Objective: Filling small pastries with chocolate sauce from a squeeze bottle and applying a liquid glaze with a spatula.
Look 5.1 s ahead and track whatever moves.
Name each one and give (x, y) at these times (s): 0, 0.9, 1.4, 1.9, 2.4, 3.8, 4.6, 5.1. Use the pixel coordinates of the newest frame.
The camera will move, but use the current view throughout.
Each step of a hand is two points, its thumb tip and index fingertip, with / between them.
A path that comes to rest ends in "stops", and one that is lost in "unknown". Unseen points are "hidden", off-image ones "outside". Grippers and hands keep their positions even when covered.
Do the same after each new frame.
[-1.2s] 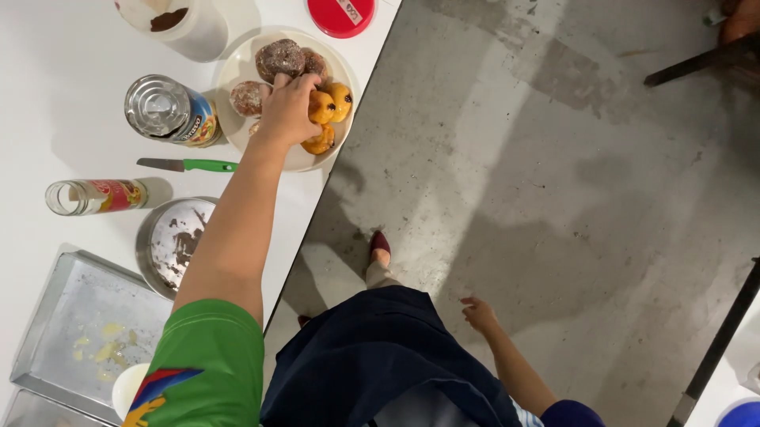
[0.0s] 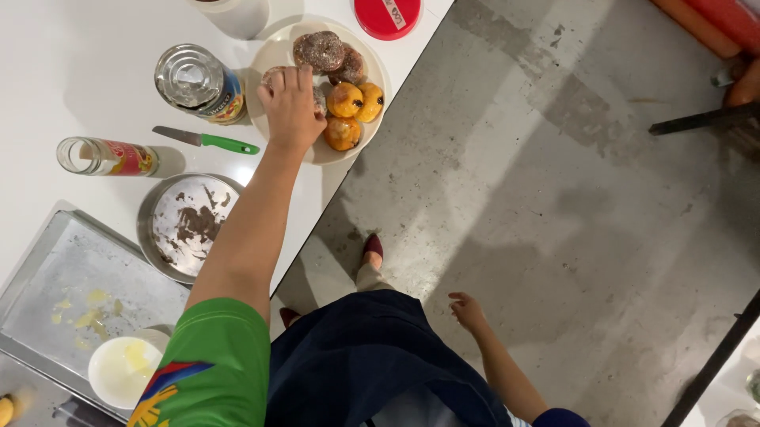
brown glazed pastry: hidden hidden outside outside outside outside (272, 154) (324, 118)
sugar-dusted golden pastry: (316, 102) (304, 79) stops
left hand: (321, 120)/(308, 68) (290, 139)/(272, 94) outside outside (21, 423)/outside outside (281, 177)/(257, 114) (321, 141)/(329, 86)
right hand: (452, 304)/(449, 296) (454, 309)/(452, 300) (410, 275)/(404, 267) (324, 340)/(322, 329) (318, 388)/(319, 372) (339, 366)/(337, 351) (458, 316)/(457, 306) (462, 319)/(460, 310)

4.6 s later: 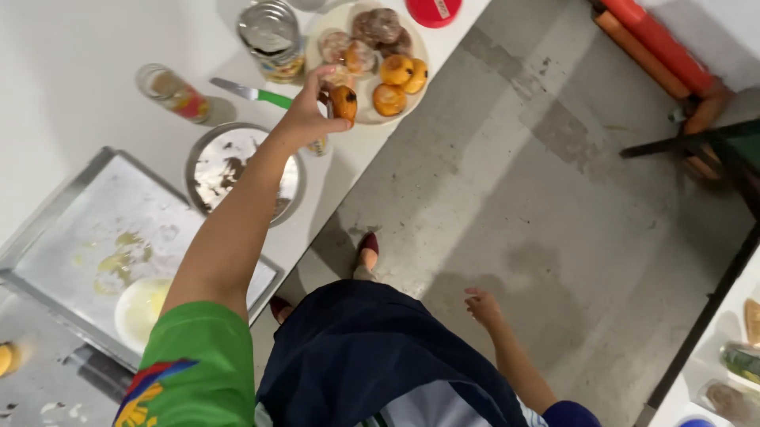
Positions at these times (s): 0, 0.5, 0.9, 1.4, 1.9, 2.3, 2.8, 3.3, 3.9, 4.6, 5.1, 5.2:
brown glazed pastry: (343, 104) (375, 89) (374, 94) (366, 94) stops
yellow round pastry: (5, 358) (5, 358) (5, 358) (5, 358) (5, 358) (29, 331) outside (28, 399) (51, 422) (20, 402) outside outside
left hand: (349, 125)/(334, 67) (370, 110)/(385, 59) (369, 112)/(382, 62) (328, 146)/(318, 103) (16, 380)/outside (44, 344)/outside outside (34, 416)/(6, 406) outside/(24, 421) (23, 419)/outside (16, 357)/outside (18, 357)/outside
right hand: (468, 298)/(466, 290) (470, 303)/(467, 296) (471, 290)/(468, 283) (468, 296)/(464, 292) (400, 269)/(395, 262) (352, 317)/(351, 307) (352, 319)/(351, 310) (345, 327)/(344, 316) (339, 324)/(336, 316) (355, 325)/(350, 316) (346, 333)/(344, 324) (329, 340)/(328, 330)

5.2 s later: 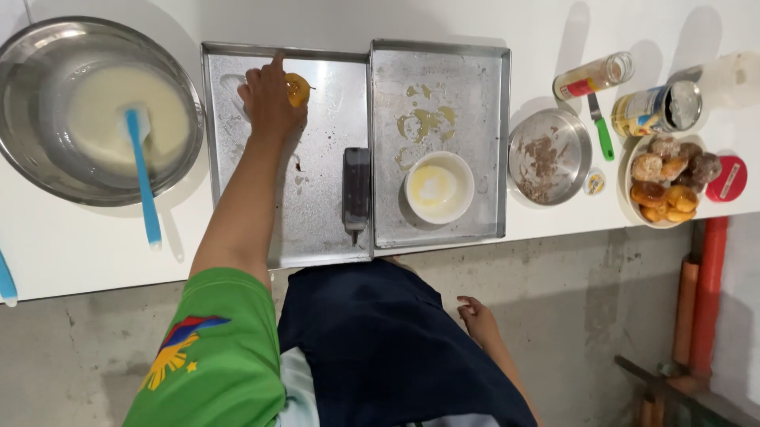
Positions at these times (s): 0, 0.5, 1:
yellow round pastry: (294, 90) (280, 101) (280, 101)
left hand: (303, 107)/(279, 53) (283, 207)/(263, 179) (61, 269)/(39, 259)
right hand: (462, 307)/(459, 298) (373, 214)/(359, 202) (182, 250)/(135, 222)

